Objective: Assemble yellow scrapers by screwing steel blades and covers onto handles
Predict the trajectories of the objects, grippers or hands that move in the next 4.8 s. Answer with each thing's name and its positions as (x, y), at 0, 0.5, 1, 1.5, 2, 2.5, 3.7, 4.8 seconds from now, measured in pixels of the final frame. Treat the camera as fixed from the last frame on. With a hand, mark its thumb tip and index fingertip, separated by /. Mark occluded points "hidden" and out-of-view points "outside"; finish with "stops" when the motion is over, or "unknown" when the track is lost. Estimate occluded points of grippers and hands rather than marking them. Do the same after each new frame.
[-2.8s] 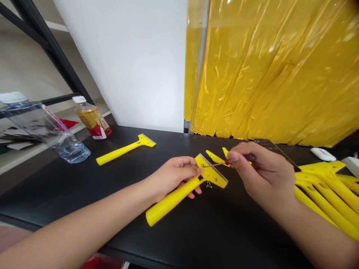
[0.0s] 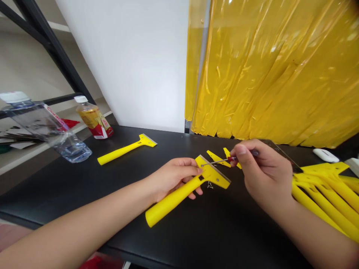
assembled yellow scraper: (185, 191) (185, 191) (185, 190) (185, 190) (183, 187) (180, 183) (176, 177) (175, 178)
small red-handled screwdriver: (231, 159) (228, 162) (228, 162) (228, 160) (221, 160) (216, 160) (212, 157) (213, 157)
left hand: (206, 171)/(202, 173) (207, 171)/(201, 173) (207, 170)/(201, 173) (209, 171)/(202, 173) (203, 167)/(198, 169) (199, 162)/(195, 164) (193, 156)/(190, 157) (193, 157)/(190, 157)
right hand: (234, 150)/(231, 157) (230, 156)/(230, 161) (229, 157)/(231, 163) (231, 152)/(229, 157) (220, 165)/(221, 164) (218, 166)/(224, 166) (216, 162)/(220, 161) (215, 160)/(218, 166)

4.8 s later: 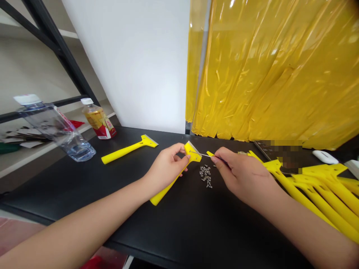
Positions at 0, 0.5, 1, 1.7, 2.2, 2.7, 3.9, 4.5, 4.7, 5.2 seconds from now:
assembled yellow scraper: (175, 176) (149, 160) (138, 156) stops
small red-handled screwdriver: (212, 157) (258, 123) (289, 188) (245, 168) (221, 157) (223, 158) (227, 158) (245, 156) stops
yellow scraper handle: hidden hidden hidden (178, 155) (186, 168) (189, 171) (184, 170) (186, 172) stops
yellow blade cover plate: (211, 155) (211, 155) (211, 155) (211, 155) (216, 158) (218, 160) (228, 166) (247, 184) stops
left hand: (193, 157)/(190, 156) (165, 147)/(162, 146) (152, 146)/(148, 130) (184, 128)/(184, 137) (197, 147)/(195, 153) (198, 150)/(202, 159) (198, 152)/(197, 160) (201, 155)/(198, 163) stops
right hand: (213, 160)/(217, 166) (257, 136)/(253, 133) (286, 185)/(298, 191) (223, 145)/(213, 145) (217, 161)/(219, 160) (220, 163)/(221, 158) (231, 159)/(237, 165) (240, 157)/(250, 159) (241, 161)/(247, 162) (244, 161)/(248, 163)

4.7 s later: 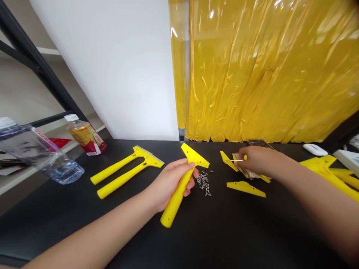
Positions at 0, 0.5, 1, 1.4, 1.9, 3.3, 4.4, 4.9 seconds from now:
small red-handled screwdriver: (240, 160) (240, 159) (225, 154) (224, 153) (223, 153) (215, 159) (209, 163) (212, 167)
yellow scraper handle: (182, 185) (182, 185) (183, 197) (183, 202) (182, 201) (175, 182) (176, 194) (175, 194)
steel scraper blade: hidden hidden (218, 167) (213, 174) (218, 163) (202, 161) (200, 163) (201, 165)
left hand: (197, 164)/(194, 172) (199, 165)/(196, 174) (202, 170)/(200, 176) (207, 180)/(211, 188) (206, 177)/(207, 183) (191, 154)/(189, 163) (202, 167)/(196, 181) (203, 168)/(198, 182)
right hand: (239, 163)/(244, 164) (241, 162)/(245, 164) (213, 159)/(221, 166) (207, 166)/(215, 173) (212, 157)/(216, 169) (207, 163)/(209, 167) (203, 166)/(204, 168) (204, 170)/(206, 176)

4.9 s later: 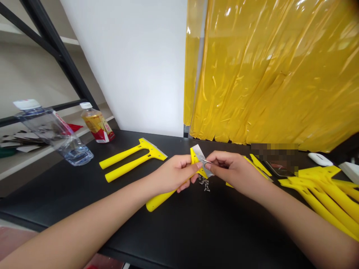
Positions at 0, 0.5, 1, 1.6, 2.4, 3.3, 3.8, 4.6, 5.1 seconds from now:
small red-handled screwdriver: (214, 164) (213, 165) (241, 176) (221, 155) (208, 161) (220, 151) (218, 154) (214, 158) (229, 153)
yellow scraper handle: (176, 184) (176, 186) (176, 186) (176, 189) (179, 194) (179, 175) (178, 180) (177, 176) (180, 178)
steel scraper blade: (203, 161) (203, 163) (200, 160) (202, 164) (212, 174) (203, 147) (198, 150) (195, 144) (199, 147)
yellow blade cover plate: (230, 185) (230, 185) (245, 189) (217, 168) (205, 174) (200, 152) (195, 154) (193, 150) (197, 152)
left hand: (205, 163)/(198, 176) (205, 163)/(195, 177) (202, 160)/(191, 177) (203, 162)/(196, 178) (211, 182)/(200, 187) (201, 159)/(196, 147) (199, 158)/(195, 168) (200, 155)/(191, 162) (201, 156)/(195, 164)
right hand: (205, 166)/(207, 172) (204, 169)/(207, 175) (238, 187)/(243, 181) (211, 161)/(214, 165) (198, 170)/(207, 173) (209, 158)/(215, 164) (219, 153)/(218, 161) (204, 170)/(209, 173) (212, 159)/(211, 162)

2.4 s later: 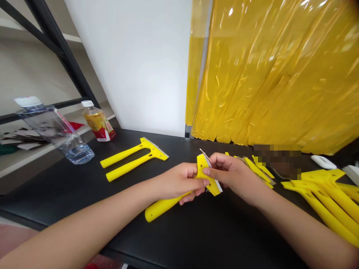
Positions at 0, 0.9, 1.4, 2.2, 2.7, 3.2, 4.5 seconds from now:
small red-handled screwdriver: (211, 162) (224, 152) (220, 155) (216, 159) (233, 154) (232, 157) (215, 172)
yellow scraper handle: (181, 195) (181, 176) (180, 181) (179, 177) stops
steel scraper blade: (215, 175) (205, 148) (200, 150) (198, 145) (201, 147) (203, 147) (200, 146)
yellow blade cover plate: (208, 175) (203, 153) (198, 155) (196, 150) (200, 153) (200, 153) (197, 152)
left hand: (214, 184)/(202, 188) (204, 159)/(198, 148) (202, 158)/(198, 169) (203, 155)/(194, 163) (203, 157)/(198, 164) (204, 159)/(199, 164) (201, 155)/(194, 162)
right hand: (200, 171)/(209, 174) (212, 159)/(218, 165) (222, 154)/(220, 161) (206, 171)/(211, 174) (215, 160)/(214, 163) (220, 154)/(212, 160) (213, 173)/(210, 175)

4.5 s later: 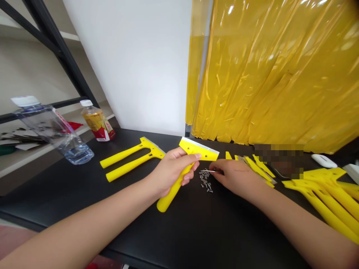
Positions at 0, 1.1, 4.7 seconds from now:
small red-handled screwdriver: (216, 171) (229, 153) hidden
left hand: (202, 154)/(195, 161) (203, 153)/(197, 158) (205, 158)/(197, 173)
right hand: (214, 172)/(211, 174) (216, 156)/(216, 162) unknown

